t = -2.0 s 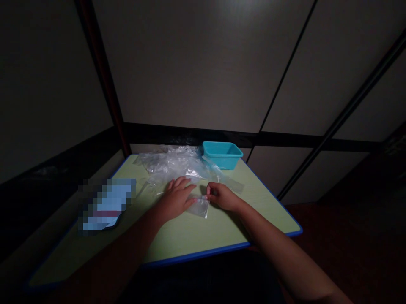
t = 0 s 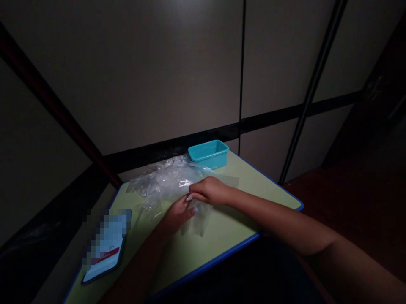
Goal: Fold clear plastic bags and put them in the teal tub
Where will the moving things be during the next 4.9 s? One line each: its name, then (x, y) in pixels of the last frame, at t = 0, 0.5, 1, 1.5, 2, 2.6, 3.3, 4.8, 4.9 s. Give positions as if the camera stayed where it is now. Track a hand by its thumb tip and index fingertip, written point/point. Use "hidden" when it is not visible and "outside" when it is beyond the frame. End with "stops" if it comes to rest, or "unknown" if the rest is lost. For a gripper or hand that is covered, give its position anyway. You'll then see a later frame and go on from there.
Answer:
folded clear plastic bag: (198, 216) (190, 220) (193, 214) (192, 209) (202, 196) (217, 179) (217, 176) (220, 175) (220, 174)
teal plastic tub: (209, 155) (209, 155) (209, 155) (209, 155) (209, 155) (209, 155) (209, 152) (203, 226) (202, 224)
left hand: (198, 208)/(202, 198) (187, 209)/(188, 200) (195, 210)/(199, 212) (195, 208)/(196, 211) (194, 209)/(199, 207) (180, 170)/(178, 170) (195, 150)/(190, 150) (163, 234)/(157, 208) unknown
right hand: (189, 196)/(194, 198) (174, 206)/(177, 203) (182, 194)/(183, 190) (184, 191)/(194, 192) (202, 174)/(205, 177) (220, 164)/(220, 169) (219, 165)/(219, 166) (223, 164)/(223, 166) (223, 164)/(223, 166)

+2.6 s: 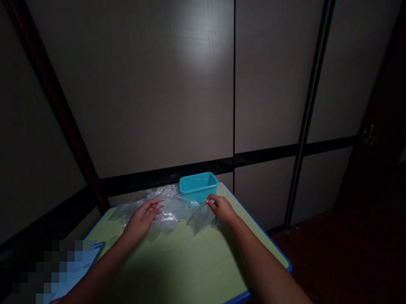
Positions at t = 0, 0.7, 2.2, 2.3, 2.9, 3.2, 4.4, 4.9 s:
folded clear plastic bag: (201, 217) (201, 215) (205, 212) (205, 212) (201, 209) (185, 205) (160, 237) (163, 246)
teal plastic tub: (198, 187) (199, 185) (161, 281) (162, 279) (164, 266) stops
left hand: (162, 204)/(162, 203) (187, 182)/(183, 181) (117, 285)/(124, 249) unknown
right hand: (205, 201)/(206, 205) (205, 202)/(205, 203) (210, 201)/(210, 203) (210, 201)/(210, 203) (207, 196)/(209, 201) (190, 193)/(192, 195) (171, 209)/(175, 212) (197, 204)/(195, 200)

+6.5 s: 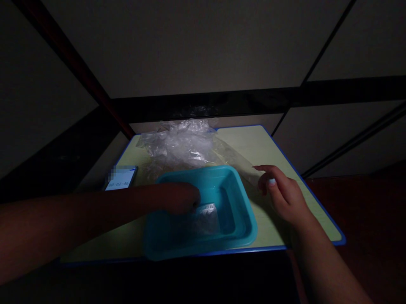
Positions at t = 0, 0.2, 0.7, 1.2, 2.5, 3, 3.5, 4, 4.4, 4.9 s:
folded clear plastic bag: (200, 219) (201, 219) (202, 220) (202, 221) (230, 180) hidden hidden hidden hidden hidden
teal plastic tub: (200, 213) (200, 213) (200, 213) (200, 213) (247, 173) (267, 136) (259, 130) (255, 127) stops
left hand: (191, 209)/(189, 217) (195, 210)/(191, 214) (188, 207)/(187, 208) (190, 212)/(191, 213) (185, 185)/(182, 197) (177, 174)/(180, 177) (183, 186)/(189, 182) (182, 184)/(187, 181) (178, 182)/(183, 178) (178, 182)/(182, 179)
right hand: (265, 180)/(255, 170) (264, 178)/(254, 170) (260, 177)/(252, 169) (259, 176)/(251, 170) (290, 167)/(293, 180) (297, 130)/(300, 140) (281, 122)/(282, 130) (277, 116)/(280, 122) (227, 114)/(224, 108) (185, 138)/(183, 130)

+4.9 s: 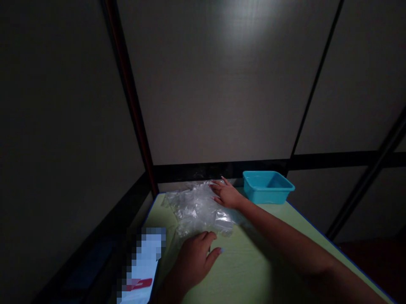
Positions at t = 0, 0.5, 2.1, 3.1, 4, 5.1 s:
crinkled clear plastic bag: hidden (222, 187) (236, 290) (231, 284) (229, 283) (227, 286)
left hand: (216, 248)/(218, 244) (208, 233)/(210, 227) (236, 261)/(231, 253) (230, 253)/(224, 258) (226, 247)/(218, 251) (219, 236)/(218, 245)
right hand: (213, 198)/(209, 190) (226, 174)/(220, 167) (247, 229)/(243, 234) (243, 243)/(242, 244) (269, 219)/(266, 194) (241, 245)/(244, 247)

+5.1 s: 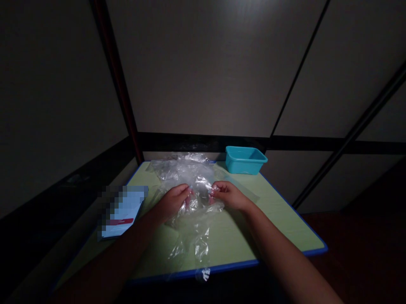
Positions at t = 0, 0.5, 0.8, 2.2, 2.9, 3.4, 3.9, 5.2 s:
crinkled clear plastic bag: (195, 221) (198, 224) (195, 225) (199, 232) (195, 228) (196, 232) (198, 232) (196, 226)
left hand: (194, 189)/(192, 197) (201, 202)/(204, 191) (201, 202)/(202, 198) (199, 209)/(201, 206) (193, 196)/(191, 199) (203, 210)/(207, 203) (219, 251)/(221, 218) (204, 241)/(203, 201)
right hand: (210, 193)/(213, 197) (208, 193)/(214, 197) (220, 178)/(224, 178) (217, 193)/(219, 196) (218, 196)/(220, 198) (219, 196)/(221, 198) (219, 197)/(221, 200) (203, 199)/(198, 193)

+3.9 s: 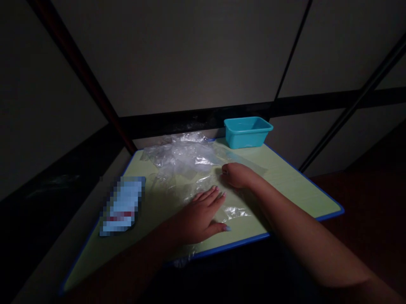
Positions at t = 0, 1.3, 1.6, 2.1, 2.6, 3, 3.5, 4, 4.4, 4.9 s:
crinkled clear plastic bag: (204, 213) (201, 209) (204, 208) (204, 214) (204, 207) (204, 207) (203, 205) (206, 208) (204, 209) (204, 206)
left hand: (229, 230)/(227, 196) (211, 221)/(206, 181) (209, 229)/(208, 185) (204, 241)/(211, 190) (201, 221)/(203, 179) (203, 212)/(202, 179) (200, 207)/(199, 178) (200, 204)/(199, 178) (201, 209)/(200, 179) (212, 205)/(215, 181)
right hand: (223, 175)/(225, 177) (204, 180)/(198, 174) (205, 184)/(197, 180) (205, 186)/(198, 175) (215, 160)/(211, 143) (213, 171)/(209, 149) (218, 200)/(208, 169) (227, 214)/(206, 176) (223, 211)/(207, 172) (217, 192)/(210, 165)

